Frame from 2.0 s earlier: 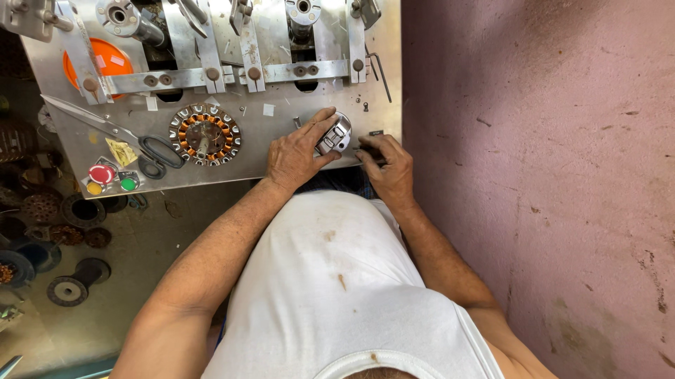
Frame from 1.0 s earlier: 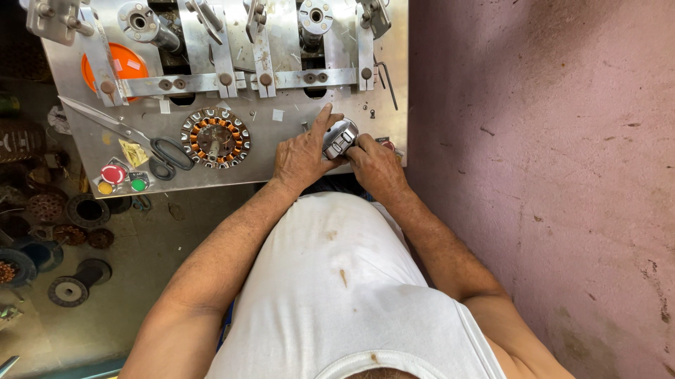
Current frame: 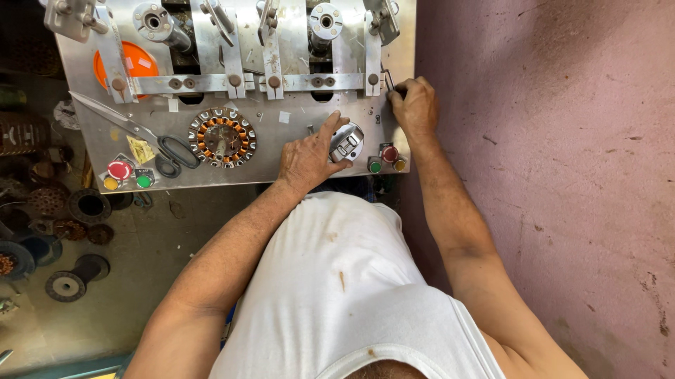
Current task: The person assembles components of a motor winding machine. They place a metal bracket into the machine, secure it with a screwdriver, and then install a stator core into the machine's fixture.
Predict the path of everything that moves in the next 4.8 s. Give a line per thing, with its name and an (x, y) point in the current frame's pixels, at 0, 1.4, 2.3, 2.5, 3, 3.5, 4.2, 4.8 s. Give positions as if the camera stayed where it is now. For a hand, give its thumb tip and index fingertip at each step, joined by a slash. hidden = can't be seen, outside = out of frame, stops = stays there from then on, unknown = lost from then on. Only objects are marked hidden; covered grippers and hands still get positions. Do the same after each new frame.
small hex key: (388, 81) (359, 157) (362, 159) (366, 162) (367, 160) (363, 161) (364, 164) (393, 154)
left hand: (350, 169)/(334, 112) (347, 166)/(332, 111) (348, 166)/(333, 112) (348, 166)/(332, 112) (349, 166)/(333, 111) (350, 167)/(334, 113) (349, 167)/(333, 113) (326, 157)/(301, 119)
right hand: (393, 92)/(399, 89) (356, 157)/(359, 150) (348, 157)/(358, 153) (351, 160)/(357, 150) (350, 158)/(359, 153) (353, 161)/(357, 154) (352, 161)/(360, 155) (374, 156)/(375, 147)

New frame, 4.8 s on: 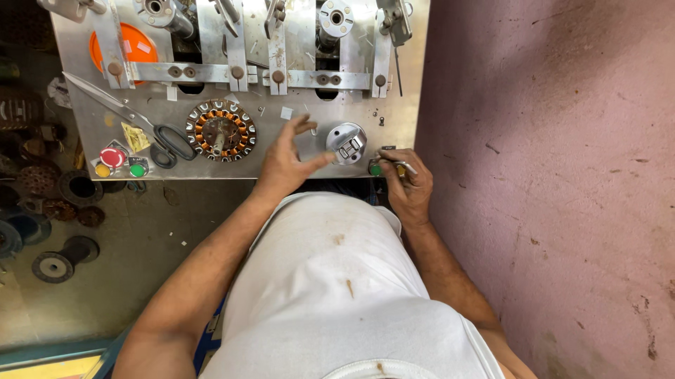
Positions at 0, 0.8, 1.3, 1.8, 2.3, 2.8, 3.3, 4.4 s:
round chrome bracket assembly: (346, 143) (346, 143) (341, 149) (335, 146) (319, 148) (325, 150) stops
small hex key: (401, 164) (340, 141) (334, 121) (331, 109) (358, 117) (351, 136) (351, 145) (345, 144)
left hand: (330, 159)/(308, 118) (292, 123)/(308, 106) (339, 171)/(310, 138) (343, 162)/(322, 137) (323, 155)/(328, 123) (341, 169)/(322, 127) (347, 170)/(327, 130) (347, 170)/(326, 128)
right hand: (379, 163)/(380, 154) (330, 152)/(329, 142) (339, 141)/(339, 131) (332, 137)/(335, 121) (355, 130)/(354, 124) (342, 145)/(340, 134) (343, 147)/(341, 139) (331, 150)/(342, 142)

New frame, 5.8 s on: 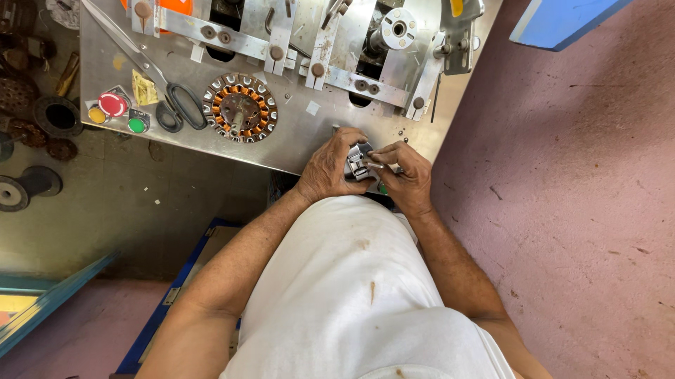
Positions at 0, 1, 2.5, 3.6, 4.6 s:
small hex key: (374, 164) (398, 143) (371, 192) (357, 188) (440, 151)
left hand: (370, 184)/(362, 139) (366, 188)/(365, 144) (353, 187)/(365, 156) (345, 186)/(375, 153) (342, 150)/(341, 142)
right hand: (367, 161)/(376, 158) (394, 173)/(376, 153) (368, 199)/(373, 189) (348, 188)/(356, 188) (429, 156)/(438, 155)

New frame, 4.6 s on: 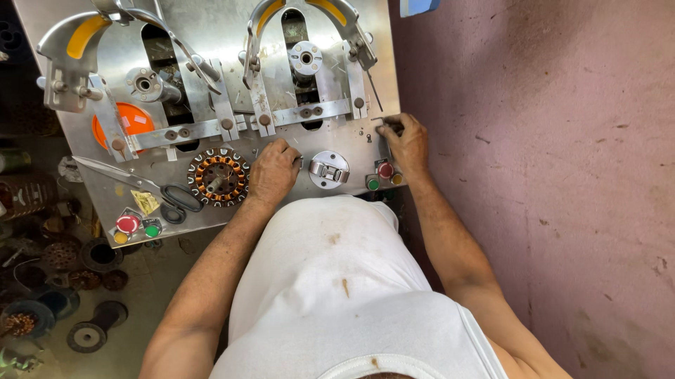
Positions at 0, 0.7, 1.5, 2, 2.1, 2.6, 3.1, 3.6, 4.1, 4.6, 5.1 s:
round chrome bracket assembly: (329, 169) (317, 165) outside outside outside outside outside outside outside outside outside
steel bolt: (290, 151) (290, 151) (290, 151) (290, 151) (290, 151) (290, 151) (290, 151) (290, 151) (290, 151) (283, 143) (307, 140)
left hand: (299, 163)/(296, 157) (285, 154)/(289, 142) outside outside outside outside outside outside (230, 41)/(224, 17) (291, 134)/(297, 120) (306, 131)/(305, 125)
right hand: (380, 128)/(388, 123) (320, 180)/(327, 159) (282, 12)/outside outside outside outside outside outside (312, 150)/(311, 136) (305, 142)/(307, 139) (332, 132)/(334, 130)

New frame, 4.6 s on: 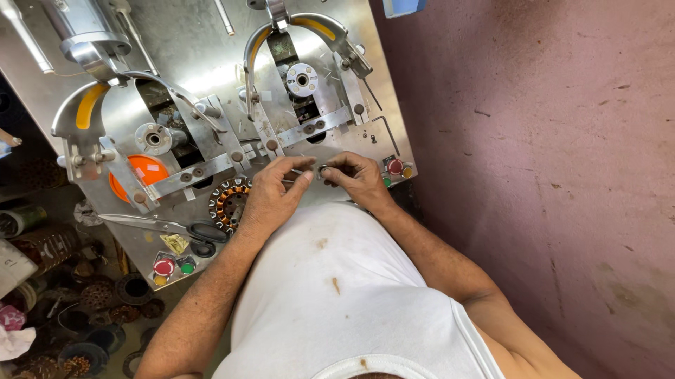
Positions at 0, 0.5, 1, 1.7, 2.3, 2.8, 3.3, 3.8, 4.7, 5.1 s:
round chrome bracket assembly: (274, 8) (274, 8) (274, 8) (274, 8) (274, 8) (274, 8) (274, 8) (274, 8) outside outside
steel bolt: (302, 172) (323, 162) (310, 157) (306, 104) (310, 109) (327, 116) (331, 116) (319, 94) hidden hidden
left hand: (312, 176)/(314, 160) (325, 169)/(322, 161) (310, 165)/(307, 155) (286, 120)/(289, 103) (282, 128)/(286, 103) (297, 133)/(304, 108) (302, 134)/(303, 108) (294, 114)/(293, 94) outside outside
right hand: (324, 174)/(326, 169) (348, 157)/(349, 154) (368, 141)/(371, 134) (303, 175)/(292, 165) (311, 174)/(302, 157) (310, 176)/(307, 168) (305, 186)/(307, 173) (301, 166)/(302, 158) outside outside

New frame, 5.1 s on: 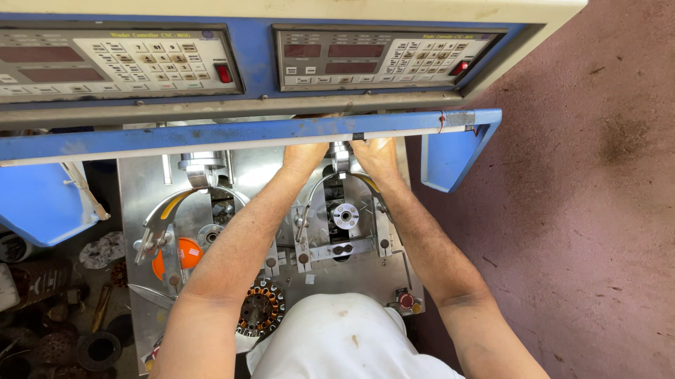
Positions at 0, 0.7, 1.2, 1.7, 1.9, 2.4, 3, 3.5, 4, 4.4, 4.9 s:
left hand: (328, 123)/(333, 118) (328, 118)/(328, 116) (327, 119)/(326, 113) (328, 120)/(327, 116) (326, 120)/(329, 116) (328, 123)/(329, 117) (339, 123)/(336, 106) (340, 143)/(335, 110) (340, 169)/(333, 118) stops
right hand: (346, 130)/(356, 120) (345, 128)/(347, 126) (348, 128)/(348, 127) (339, 115)/(348, 117) (336, 124)/(346, 118) stops

